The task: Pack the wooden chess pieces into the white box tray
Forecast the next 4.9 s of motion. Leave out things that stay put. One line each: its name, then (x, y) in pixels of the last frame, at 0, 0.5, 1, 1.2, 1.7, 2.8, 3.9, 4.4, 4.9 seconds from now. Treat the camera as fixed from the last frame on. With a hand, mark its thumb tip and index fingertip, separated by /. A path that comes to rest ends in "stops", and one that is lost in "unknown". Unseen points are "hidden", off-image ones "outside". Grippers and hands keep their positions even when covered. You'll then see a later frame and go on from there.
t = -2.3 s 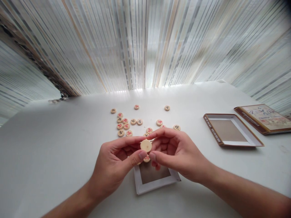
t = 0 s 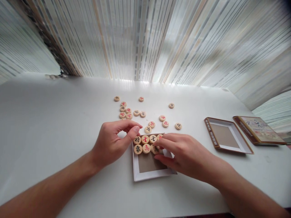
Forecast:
left hand: (138, 127)/(142, 132) (138, 127)/(141, 132) (134, 122)/(136, 127) (126, 115)/(127, 122) (122, 113)/(124, 120) (123, 113)/(124, 121) (124, 115)/(124, 123) stops
right hand: (159, 153)/(158, 153) (158, 151)/(161, 156) (160, 144)/(162, 146) (167, 123)/(170, 132) (169, 115)/(170, 126) (170, 114)/(170, 125) (193, 102)/(173, 117) (198, 100)/(174, 117) (200, 98)/(177, 115)

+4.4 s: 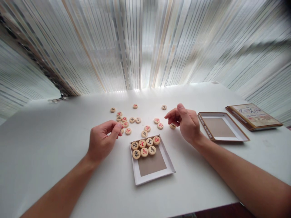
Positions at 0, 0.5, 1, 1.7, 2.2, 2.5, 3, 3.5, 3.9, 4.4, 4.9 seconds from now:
round wooden chess piece with red chariot character: (156, 121) (156, 121) (156, 121) (156, 121) (158, 119) (161, 114) (151, 134) (157, 123) (146, 144) (146, 145) (146, 143)
left hand: (120, 124)/(121, 133) (120, 124)/(121, 133) (120, 124)/(121, 132) (122, 125)/(124, 132) (125, 126)/(126, 134) (126, 128)/(126, 137) (133, 135)/(135, 139) (139, 139)/(140, 141) (143, 145)/(146, 148) (146, 145)/(150, 150) (145, 146)/(146, 140)
right hand: (179, 100)/(166, 118) (181, 98)/(167, 116) (174, 102)/(168, 113) (156, 124)/(156, 118) (157, 121)/(155, 118) (159, 117)/(160, 110) (149, 144)/(148, 130) (154, 131)/(155, 122) (146, 149)/(140, 140) (145, 151)/(143, 142) (146, 146)/(142, 134)

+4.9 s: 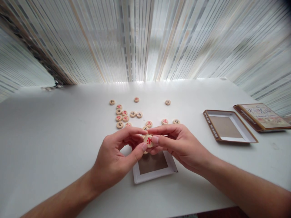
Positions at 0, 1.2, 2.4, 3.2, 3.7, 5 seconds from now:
round wooden chess piece with red chariot character: (149, 141) (152, 144) (155, 150) (152, 142) stops
left hand: (146, 145)/(148, 138) (148, 151)/(153, 139) (152, 156)/(159, 146) (143, 147)/(151, 142) (147, 146)/(149, 138) (145, 145)/(151, 133)
right hand: (149, 145)/(145, 131) (150, 148)/(145, 141) (150, 160)/(153, 153) (149, 152)/(146, 141) (150, 147)/(144, 131) (150, 143)/(151, 144)

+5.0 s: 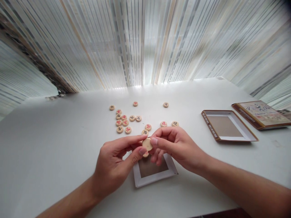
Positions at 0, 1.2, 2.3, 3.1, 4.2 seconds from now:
round wooden chess piece with red chariot character: (147, 145) (151, 150) (146, 145) (147, 146) (163, 154)
left hand: (144, 149)/(149, 136) (148, 154)/(154, 144) (144, 142)/(146, 141) (145, 145)/(155, 141) (130, 136)/(136, 137)
right hand: (147, 146)/(150, 148) (147, 160)/(151, 152) (145, 159)/(140, 143) (149, 152)/(146, 143) (169, 159)/(166, 156)

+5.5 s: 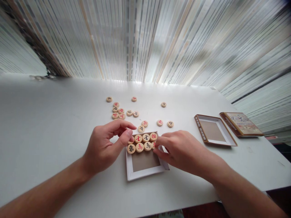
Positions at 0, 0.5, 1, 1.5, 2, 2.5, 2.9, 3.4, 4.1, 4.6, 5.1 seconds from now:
round wooden chess piece with red chariot character: (116, 105) (116, 105) (116, 105) (116, 105) (116, 105) (108, 108) (106, 109) (129, 124) (146, 138) (148, 140) (148, 142)
left hand: (131, 131)/(135, 131) (126, 125)/(129, 126) (105, 106)/(108, 108) (111, 112)/(112, 113) (109, 109)/(115, 101) (109, 110)/(113, 109) (111, 109)/(107, 111) (133, 121)/(139, 125) (147, 138)/(152, 132) (146, 142)/(154, 133) (147, 141)/(153, 133)
right hand: (158, 147)/(162, 152) (160, 132)/(164, 139) (160, 119)/(159, 124) (158, 121)/(157, 126) (158, 121)/(157, 126) (162, 115)/(162, 122) (161, 117)/(161, 123) (152, 130)/(152, 136) (144, 143)/(148, 146) (143, 142)/(147, 149) (145, 147)/(146, 148)

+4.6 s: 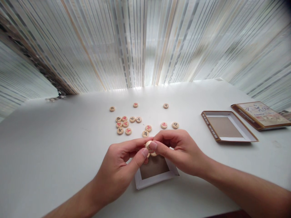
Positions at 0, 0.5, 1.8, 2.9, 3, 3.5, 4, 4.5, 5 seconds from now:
round wooden chess piece with red chariot character: (150, 147) (149, 149) (151, 148) (152, 148) (153, 150) (156, 157) (152, 153) (153, 157) (154, 158)
left hand: (149, 149)/(157, 138) (150, 148)/(156, 139) (150, 152)/(155, 138) (153, 157)/(157, 142) (153, 158)/(158, 142) (155, 160)/(165, 148) (153, 161)/(158, 146) (155, 163)/(162, 148) (155, 165)/(162, 151)
right hand: (145, 150)/(152, 155) (146, 156)/(149, 155) (151, 143)/(153, 154) (151, 163)/(144, 141) (149, 167)/(145, 144) (147, 171)/(158, 159) (151, 166)/(155, 157) (149, 163)/(158, 160) (149, 171)/(159, 161)

